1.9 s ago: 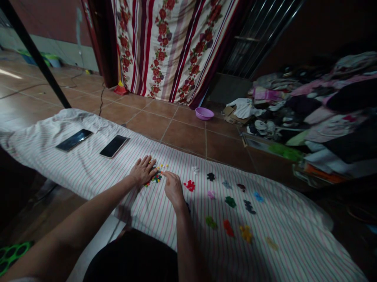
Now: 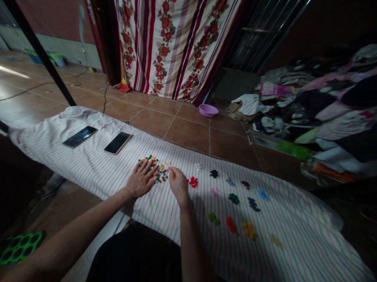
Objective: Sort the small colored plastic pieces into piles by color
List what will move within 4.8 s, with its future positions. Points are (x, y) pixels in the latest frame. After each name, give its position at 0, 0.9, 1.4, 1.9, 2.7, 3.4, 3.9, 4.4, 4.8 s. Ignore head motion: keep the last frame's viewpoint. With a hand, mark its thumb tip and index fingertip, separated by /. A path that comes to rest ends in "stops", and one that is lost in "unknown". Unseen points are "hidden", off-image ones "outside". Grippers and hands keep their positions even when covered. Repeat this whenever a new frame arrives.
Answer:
left hand: (154, 179)/(157, 167) (139, 170)/(138, 158) (129, 166)/(127, 155) (123, 167)/(123, 158) (126, 172)/(129, 166) stops
right hand: (172, 172)/(166, 168) (170, 173)/(165, 169) (165, 172)/(159, 169) (160, 172)/(156, 171) (156, 172)/(153, 173) stops

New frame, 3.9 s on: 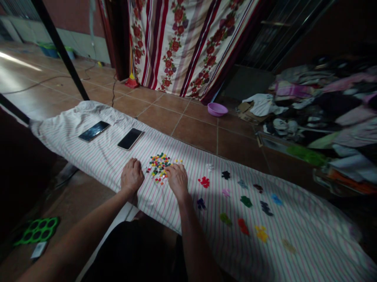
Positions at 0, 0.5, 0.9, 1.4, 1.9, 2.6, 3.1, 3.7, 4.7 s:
small pink plastic piece: hidden hidden (166, 168) (170, 172) (176, 176) (227, 190) (228, 192) (226, 191) hidden
right hand: (166, 171)/(164, 171) (167, 171)/(165, 171) (167, 170)/(166, 172) (171, 175)/(169, 173) (177, 178)/(175, 178) (229, 193)/(224, 189) (232, 197)/(227, 190) (231, 197)/(225, 191) (175, 176)/(170, 174)

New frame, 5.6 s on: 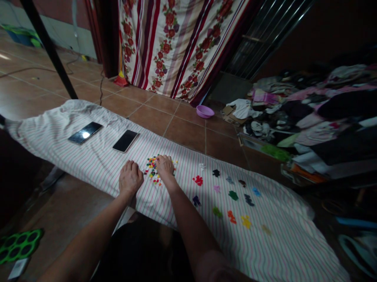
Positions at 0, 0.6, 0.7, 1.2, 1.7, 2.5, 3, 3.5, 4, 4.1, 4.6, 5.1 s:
small pink plastic piece: hidden (158, 163) (159, 164) (173, 172) (211, 183) (217, 188) (217, 188) hidden hidden hidden hidden hidden
right hand: (156, 161)/(156, 161) (160, 165)/(157, 163) (160, 166)/(158, 165) (176, 175)/(173, 172) (212, 185)/(210, 182) (220, 192)/(217, 188) (221, 191)/(217, 186) (193, 180)/(187, 176) (176, 177)/(172, 173) (176, 176)/(172, 172) (173, 174)/(170, 174) (173, 173)/(169, 171)

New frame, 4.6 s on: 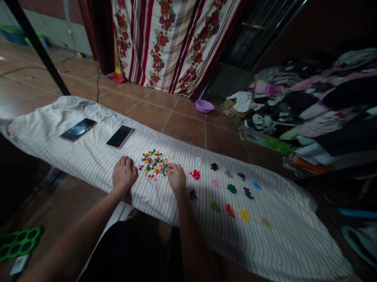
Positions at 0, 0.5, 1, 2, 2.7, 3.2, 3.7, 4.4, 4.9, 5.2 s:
small beige plastic piece: (168, 167) (167, 166) (190, 172) (269, 217) (270, 225) hidden hidden hidden hidden hidden
left hand: (132, 166)/(133, 162) (133, 166)/(134, 162) (133, 166)/(133, 164) (135, 168)/(134, 166) (136, 169)/(136, 166) (133, 166)/(131, 163) (132, 166)/(133, 162) (136, 171)/(141, 169) (140, 173)/(142, 164) (141, 173)/(144, 164)
right hand: (170, 169)/(167, 168) (169, 167)/(165, 166) (191, 174)/(187, 172) (273, 221)/(266, 213) (275, 234)/(267, 223) (275, 233)/(272, 222) (255, 201)/(254, 193) (168, 173)/(165, 172) (162, 174)/(160, 175) (161, 175)/(160, 175)

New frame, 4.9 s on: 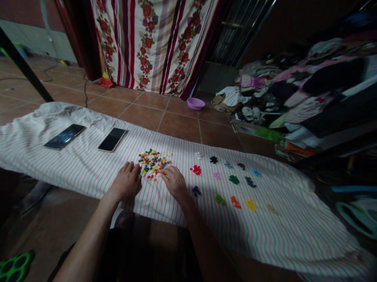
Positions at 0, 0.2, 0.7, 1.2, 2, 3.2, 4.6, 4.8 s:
small white plastic piece: (160, 172) (160, 172) (175, 171) (197, 164) (202, 157) (201, 156) hidden hidden
left hand: (138, 175)/(139, 166) (139, 176)/(141, 166) (143, 174)/(142, 168) (140, 168)/(138, 170) stops
right hand: (161, 174)/(159, 175) (161, 174)/(159, 175) (178, 175)/(173, 173) (199, 169)/(194, 166) (206, 159)/(202, 156) (204, 159)/(200, 156) (169, 168)/(164, 169) (170, 169)/(166, 168)

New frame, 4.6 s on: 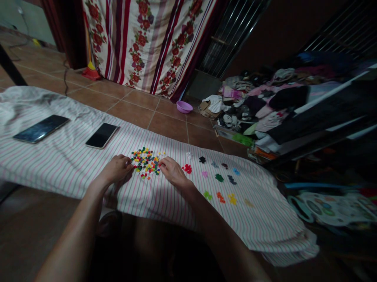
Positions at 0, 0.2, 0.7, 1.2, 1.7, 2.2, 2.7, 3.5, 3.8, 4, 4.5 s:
small red plastic piece: (159, 164) (160, 163) (183, 165) (190, 168) (189, 168) (186, 167) hidden hidden hidden hidden hidden
small purple plastic piece: hidden hidden hidden hidden hidden hidden hidden (163, 169) (176, 170) (186, 175) (186, 186)
right hand: (162, 166)/(158, 167) (163, 167)/(160, 167) (185, 168)/(182, 167) (193, 171)/(191, 170) (192, 170)/(188, 169) (189, 168)/(185, 168) (166, 170)/(161, 169) (166, 172)/(163, 170) (179, 173)/(175, 171) (190, 178)/(185, 176) (192, 189)/(185, 185)

